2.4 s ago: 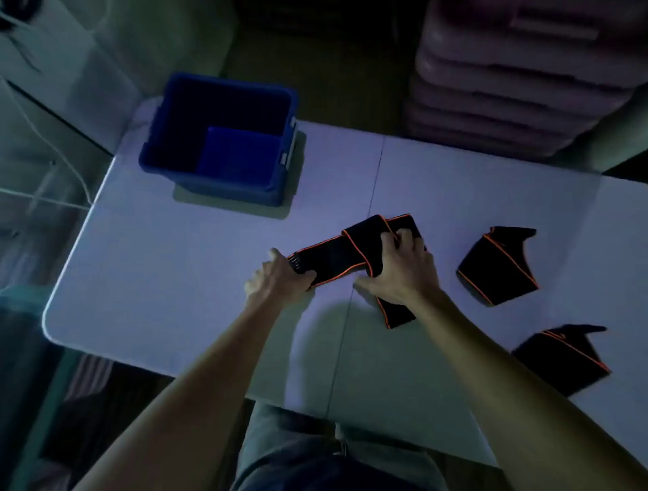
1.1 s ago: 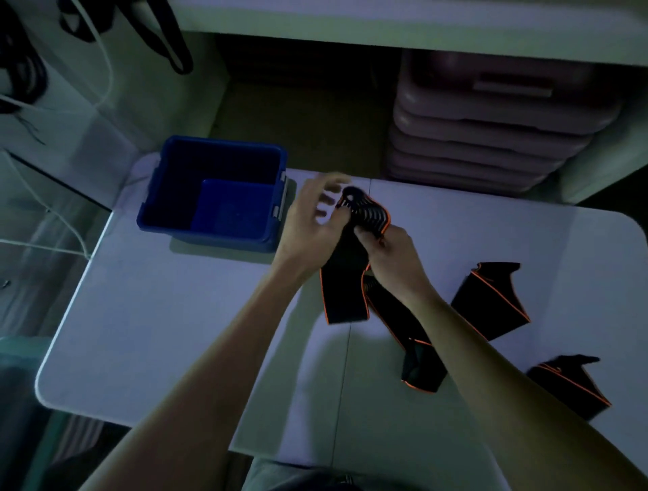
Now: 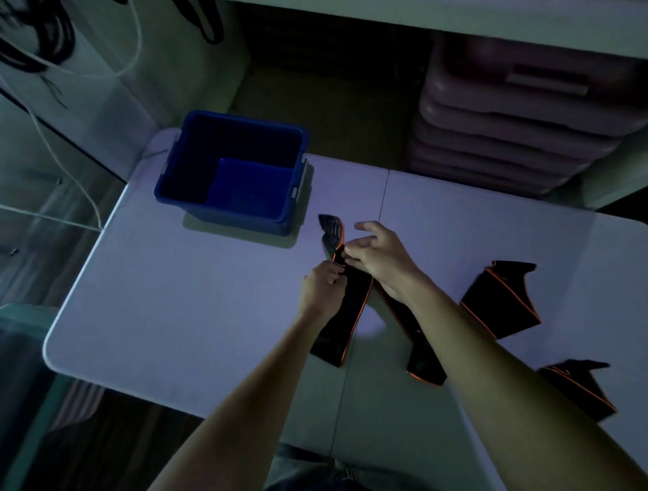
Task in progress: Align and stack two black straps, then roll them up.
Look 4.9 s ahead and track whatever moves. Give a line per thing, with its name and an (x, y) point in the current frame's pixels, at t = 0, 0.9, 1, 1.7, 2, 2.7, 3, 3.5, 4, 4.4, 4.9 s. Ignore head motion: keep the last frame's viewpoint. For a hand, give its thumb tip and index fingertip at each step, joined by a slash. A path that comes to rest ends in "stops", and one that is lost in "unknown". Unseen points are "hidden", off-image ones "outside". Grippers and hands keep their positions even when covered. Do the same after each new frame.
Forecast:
black strap with orange trim: (345, 296) (351, 249) (348, 253) (328, 303) (336, 298) (327, 298) stops
black strap with orange trim: (415, 339) (415, 339) (415, 339) (415, 339) (414, 319) (430, 331) (424, 290) (371, 276) (320, 303) (320, 298) (326, 293)
left hand: (341, 280)/(340, 271) (369, 283)/(355, 286) (358, 288)/(347, 292) (321, 337)/(306, 335) (332, 307)/(318, 291) (402, 292)/(403, 295) (395, 295)/(394, 268) (344, 318)/(340, 328) (304, 325)/(288, 331) (335, 240)/(325, 238) (337, 220)/(331, 228)
right hand: (347, 249)/(352, 230) (363, 218)/(361, 218) (361, 219)/(357, 216) (364, 271)/(361, 255) (405, 287)/(419, 268) (415, 295)/(413, 288) (427, 262)/(429, 250) (390, 215)/(387, 216) (356, 259)/(353, 267) (362, 249)/(366, 253) (369, 233)/(372, 236)

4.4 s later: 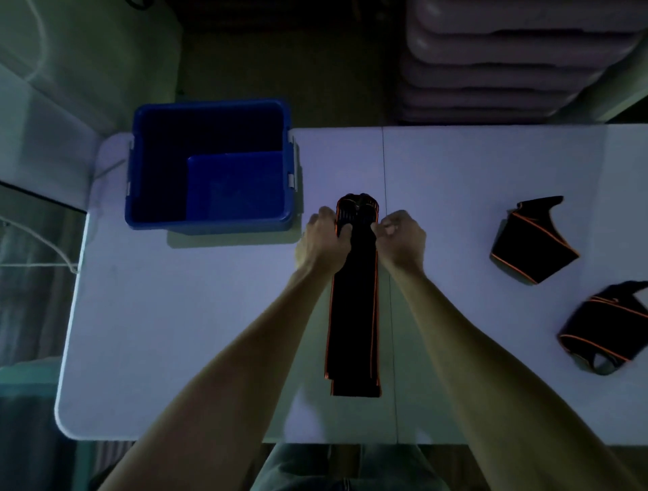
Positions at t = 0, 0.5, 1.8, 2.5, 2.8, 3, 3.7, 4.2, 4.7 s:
black strap with orange trim: (356, 296) (356, 296) (355, 292) (358, 308) (357, 312) (358, 308) (357, 303) (357, 297) (356, 288)
black strap with orange trim: (351, 292) (355, 283) (355, 294) (358, 309) (357, 312) (358, 308) (357, 303) (357, 297) (356, 288)
left hand: (347, 222)/(334, 221) (342, 198)/(337, 209) (335, 324)/(337, 330) (328, 378)/(330, 401) (324, 390)/(325, 357) (339, 409)/(350, 367) (347, 368)/(347, 355) (349, 370)/(350, 339) (347, 355)/(346, 339)
right hand: (377, 224)/(382, 227) (380, 204)/(384, 207) (385, 316)/(379, 316) (392, 360)/(381, 362) (389, 382)/(378, 360) (367, 407)/(361, 372) (373, 376)/(373, 370) (373, 387)/(370, 364) (362, 360)/(367, 349)

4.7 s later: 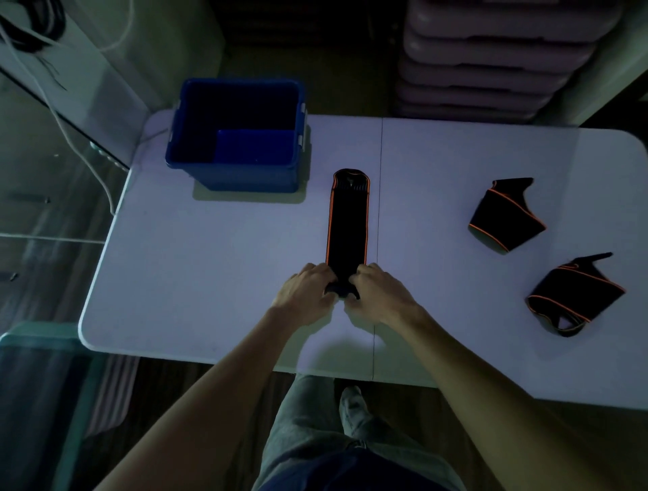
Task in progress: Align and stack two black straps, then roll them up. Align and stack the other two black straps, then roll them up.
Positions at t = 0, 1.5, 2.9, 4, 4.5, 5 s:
black strap with orange trim: (347, 235) (350, 214) (362, 200) (240, 254) (240, 238) (234, 251)
black strap with orange trim: (347, 235) (350, 214) (362, 200) (240, 254) (240, 238) (234, 251)
left hand: (335, 291)/(336, 281) (337, 236)/(334, 232) (364, 189)/(332, 199) (223, 253)/(214, 253) (239, 238)/(223, 235) (411, 218)/(398, 223)
right hand: (347, 294)/(353, 290) (350, 245)/(356, 232) (363, 224)/(373, 194) (252, 272)/(246, 229) (265, 251)/(271, 224) (454, 243)/(454, 234)

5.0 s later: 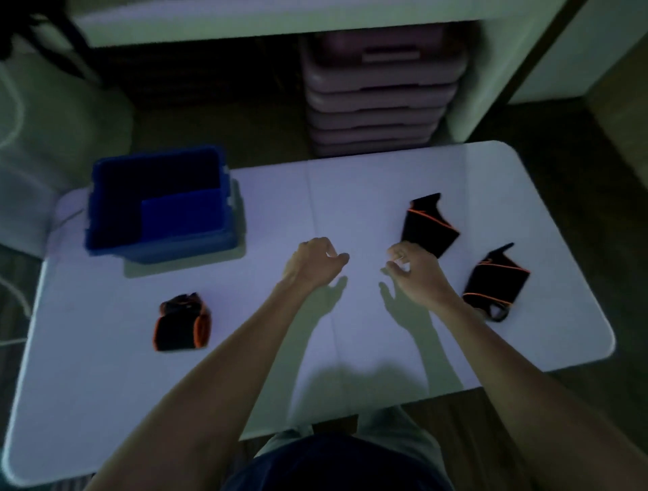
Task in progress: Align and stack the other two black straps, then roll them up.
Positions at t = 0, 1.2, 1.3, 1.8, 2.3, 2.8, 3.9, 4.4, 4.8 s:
black strap with orange trim: (429, 229) (377, 258) (380, 266) (374, 272) (378, 269) (364, 257) stops
black strap with orange trim: (496, 284) (496, 284) (496, 284) (496, 284) (496, 284) (494, 284) (477, 235) (457, 228) (399, 234)
left hand: (347, 255)/(338, 261) (357, 232)/(358, 217) (351, 237)/(350, 220) (366, 250)/(350, 234) (377, 247)/(377, 230) (503, 300)/(522, 265) (512, 216)/(502, 231) (499, 260)/(488, 255) (420, 274)/(416, 286)
right hand: (390, 267)/(388, 259) (404, 285)/(401, 269) (404, 280)/(404, 265) (411, 290)/(410, 272) (426, 287)/(424, 276) (501, 306)/(522, 324) (562, 197)/(575, 166) (524, 181)/(523, 199) (440, 184)/(431, 183)

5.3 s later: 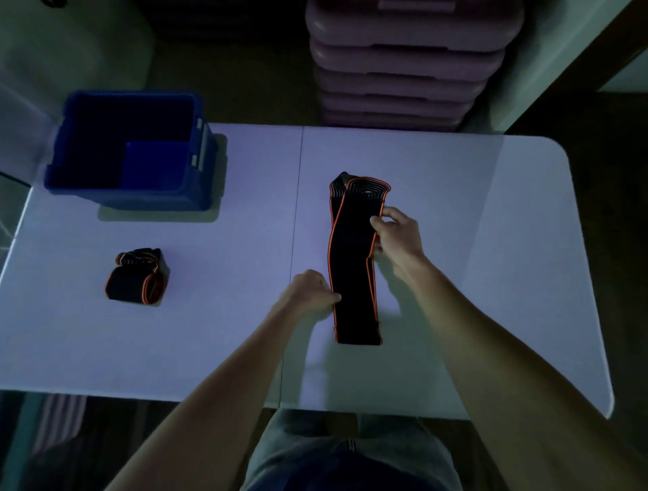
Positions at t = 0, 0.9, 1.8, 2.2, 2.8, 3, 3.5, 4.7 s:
black strap with orange trim: (338, 208) (338, 208) (338, 208) (364, 214) (365, 229) (364, 236) (357, 268) (352, 302)
left hand: (336, 295)/(326, 299) (329, 189)/(333, 190) (341, 188)/(326, 187) (342, 226)/(335, 223) (339, 248)/(334, 239) (340, 259)/(335, 253) (333, 299)/(335, 304) (337, 357)/(343, 330)
right hand: (373, 222)/(369, 223) (365, 184)/(370, 185) (369, 193)/(375, 194) (363, 236)/(373, 235) (379, 250)/(374, 249) (382, 271)/(380, 273) (391, 312)/(382, 317) (368, 354)/(368, 328)

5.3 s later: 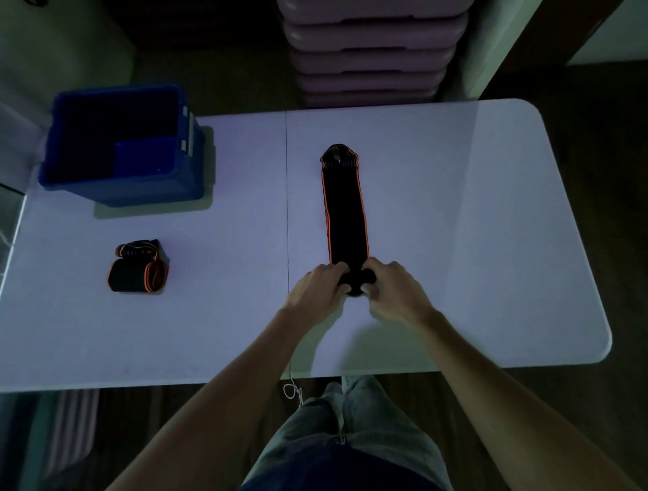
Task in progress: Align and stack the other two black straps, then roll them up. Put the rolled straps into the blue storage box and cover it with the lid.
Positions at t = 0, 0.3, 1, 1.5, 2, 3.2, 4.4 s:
black strap with orange trim: (346, 223) (346, 220) (345, 214) (344, 206) (345, 202) (344, 167) (223, 116)
black strap with orange trim: (346, 223) (346, 220) (345, 214) (344, 205) (345, 201) (344, 167) (226, 119)
left hand: (342, 286)/(344, 276) (345, 267)/(340, 269) (339, 280)/(343, 260) (336, 253)/(332, 239) (340, 244)/(335, 218) (336, 187)/(329, 185) (221, 127)/(229, 121)
right hand: (364, 284)/(363, 273) (366, 286)/(365, 268) (361, 271)/(356, 263) (360, 246)/(359, 233) (362, 265)/(360, 232) (349, 190)/(353, 186) (242, 89)/(232, 99)

